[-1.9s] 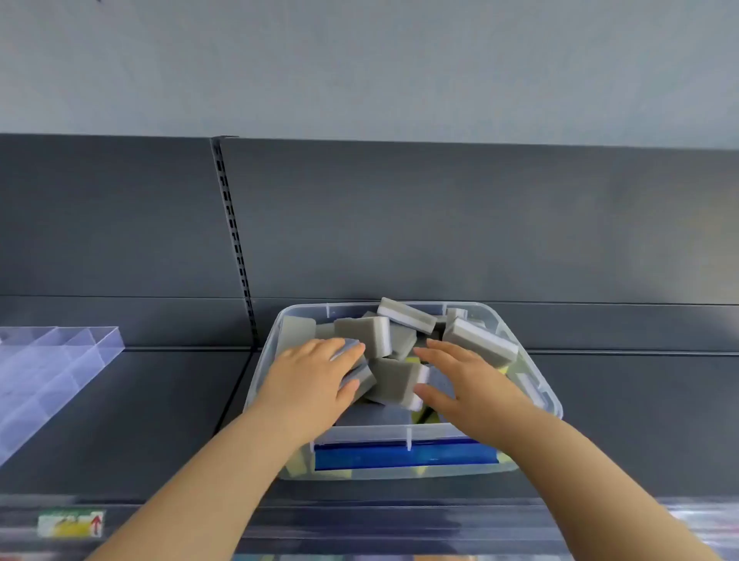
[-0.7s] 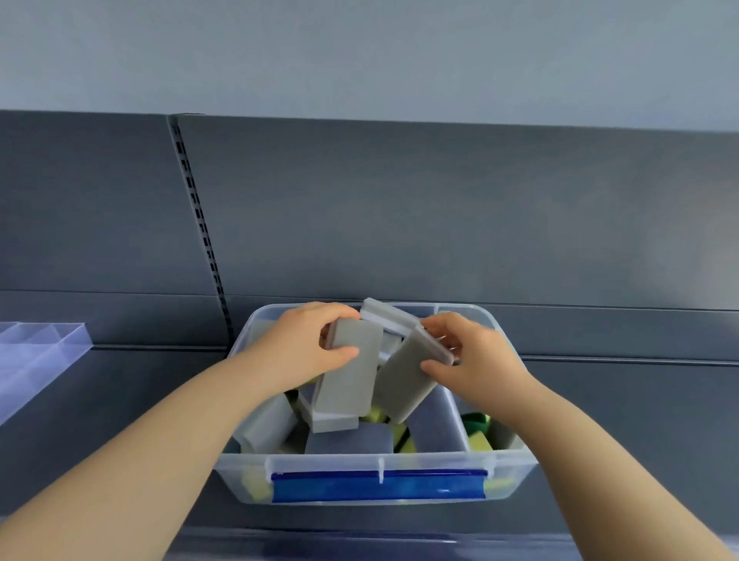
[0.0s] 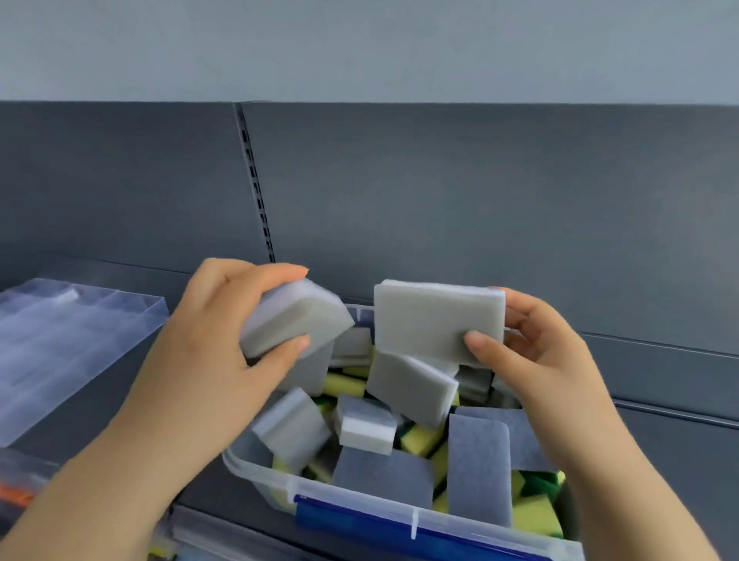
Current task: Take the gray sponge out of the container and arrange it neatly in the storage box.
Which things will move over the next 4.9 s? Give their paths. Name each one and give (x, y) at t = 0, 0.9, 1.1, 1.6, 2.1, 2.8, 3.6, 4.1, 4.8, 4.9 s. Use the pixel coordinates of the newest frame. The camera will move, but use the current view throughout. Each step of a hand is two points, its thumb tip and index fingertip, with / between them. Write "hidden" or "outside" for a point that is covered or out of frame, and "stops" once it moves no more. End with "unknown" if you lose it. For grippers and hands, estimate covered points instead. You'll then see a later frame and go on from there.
gray sponge: (296, 318) outside outside outside (36, 268) (108, 297) stops
gray sponge: (439, 323) outside outside outside (22, 285) (53, 279) (122, 292) (131, 299) (136, 297) (136, 297)
left hand: (307, 348)/(319, 283) outside outside outside (18, 267)/(21, 248) (91, 292)/(105, 282) (88, 296)/(98, 288) (89, 294)/(102, 286) outside outside
right hand: (466, 339)/(475, 296) outside outside outside/(7, 249) (24, 297)/(36, 265) (55, 290)/(65, 260) (126, 285)/(133, 269) (135, 311)/(138, 286) outside outside

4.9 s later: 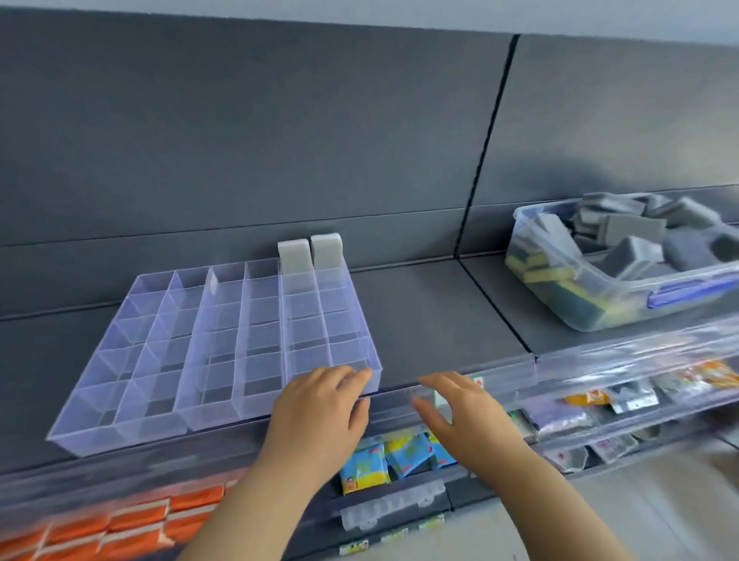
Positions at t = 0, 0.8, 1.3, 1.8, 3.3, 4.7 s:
gray sponge: (632, 229) (632, 229) (632, 229) (632, 229) (665, 207) outside
gray sponge: (687, 213) (687, 213) (687, 213) (671, 214) (716, 174) outside
left hand: (363, 400)/(367, 386) outside (700, 235)/(705, 219) (654, 240)/(655, 221) (678, 204)/(661, 173) outside
right hand: (414, 394)/(414, 371) outside outside (691, 209)/(672, 188) outside outside

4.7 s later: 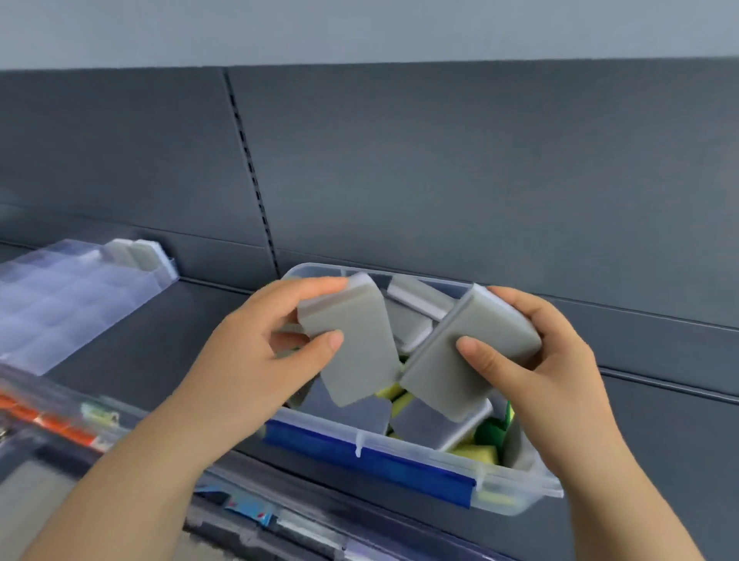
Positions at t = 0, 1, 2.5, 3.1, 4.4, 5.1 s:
gray sponge: (352, 340) outside (25, 240) (63, 245) (102, 269) (100, 266)
gray sponge: (468, 352) outside (117, 263) (131, 280) (121, 273) (124, 272)
left hand: (343, 338)/(354, 285) outside (12, 244)/outside (42, 240)/(51, 218) (86, 256)/(104, 245) outside/(20, 289)
right hand: (460, 341)/(484, 291) outside (97, 254)/(109, 235) (111, 268)/(123, 252) (98, 266)/(111, 242) (7, 295)/(41, 272)

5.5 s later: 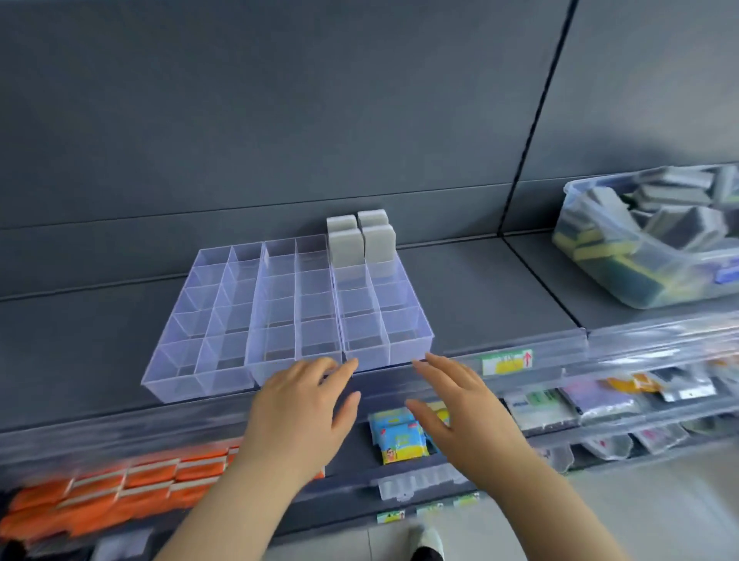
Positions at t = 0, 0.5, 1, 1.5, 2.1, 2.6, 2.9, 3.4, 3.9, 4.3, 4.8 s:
gray sponge: hidden hidden (706, 227) (706, 227) (706, 227) (705, 223) (689, 223) (729, 169) (723, 159) outside outside
left hand: (354, 395)/(350, 376) (571, 413)/(560, 392) outside outside outside (698, 234)/(686, 204) (676, 216)/(663, 188) (703, 154)/(710, 136) (695, 148)/(706, 131) (716, 148)/(734, 135) outside
right hand: (407, 394)/(410, 347) (701, 457)/(703, 401) outside outside outside outside outside outside outside outside outside

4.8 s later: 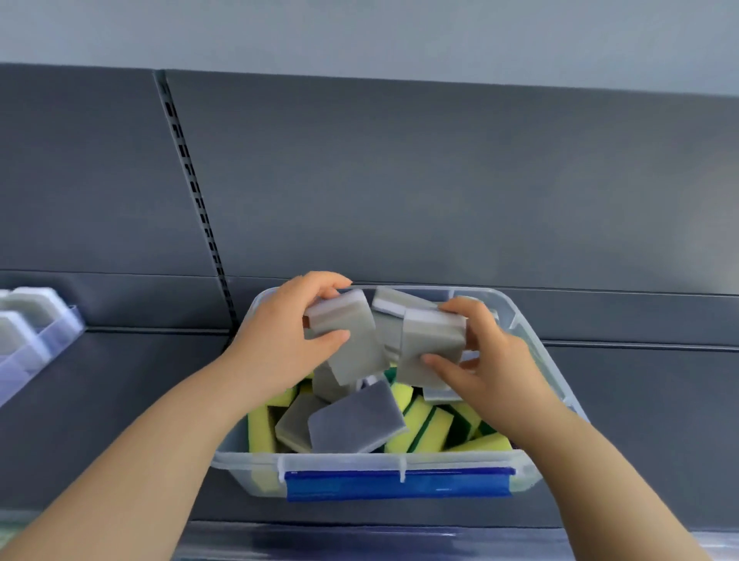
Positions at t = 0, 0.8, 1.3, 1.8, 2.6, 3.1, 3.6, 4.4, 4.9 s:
gray sponge: (348, 335) outside outside outside outside outside outside outside outside
gray sponge: (431, 346) outside outside outside outside outside outside outside outside
left hand: (349, 332)/(353, 291) outside outside outside outside outside outside outside outside
right hand: (420, 357)/(436, 311) outside outside outside outside outside outside outside outside

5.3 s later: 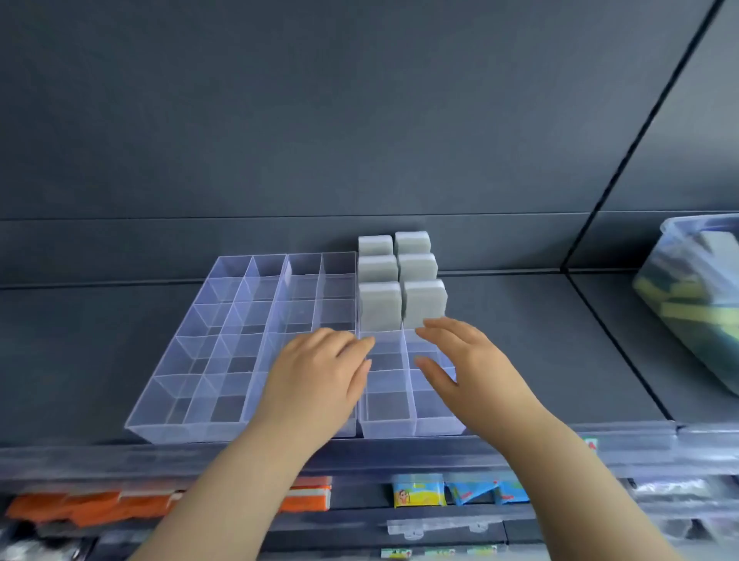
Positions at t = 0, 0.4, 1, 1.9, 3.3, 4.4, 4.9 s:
left hand: (363, 360)/(366, 349) (372, 490)/(386, 458) outside outside outside outside outside
right hand: (416, 355)/(413, 323) (438, 510)/(446, 450) outside outside outside outside outside

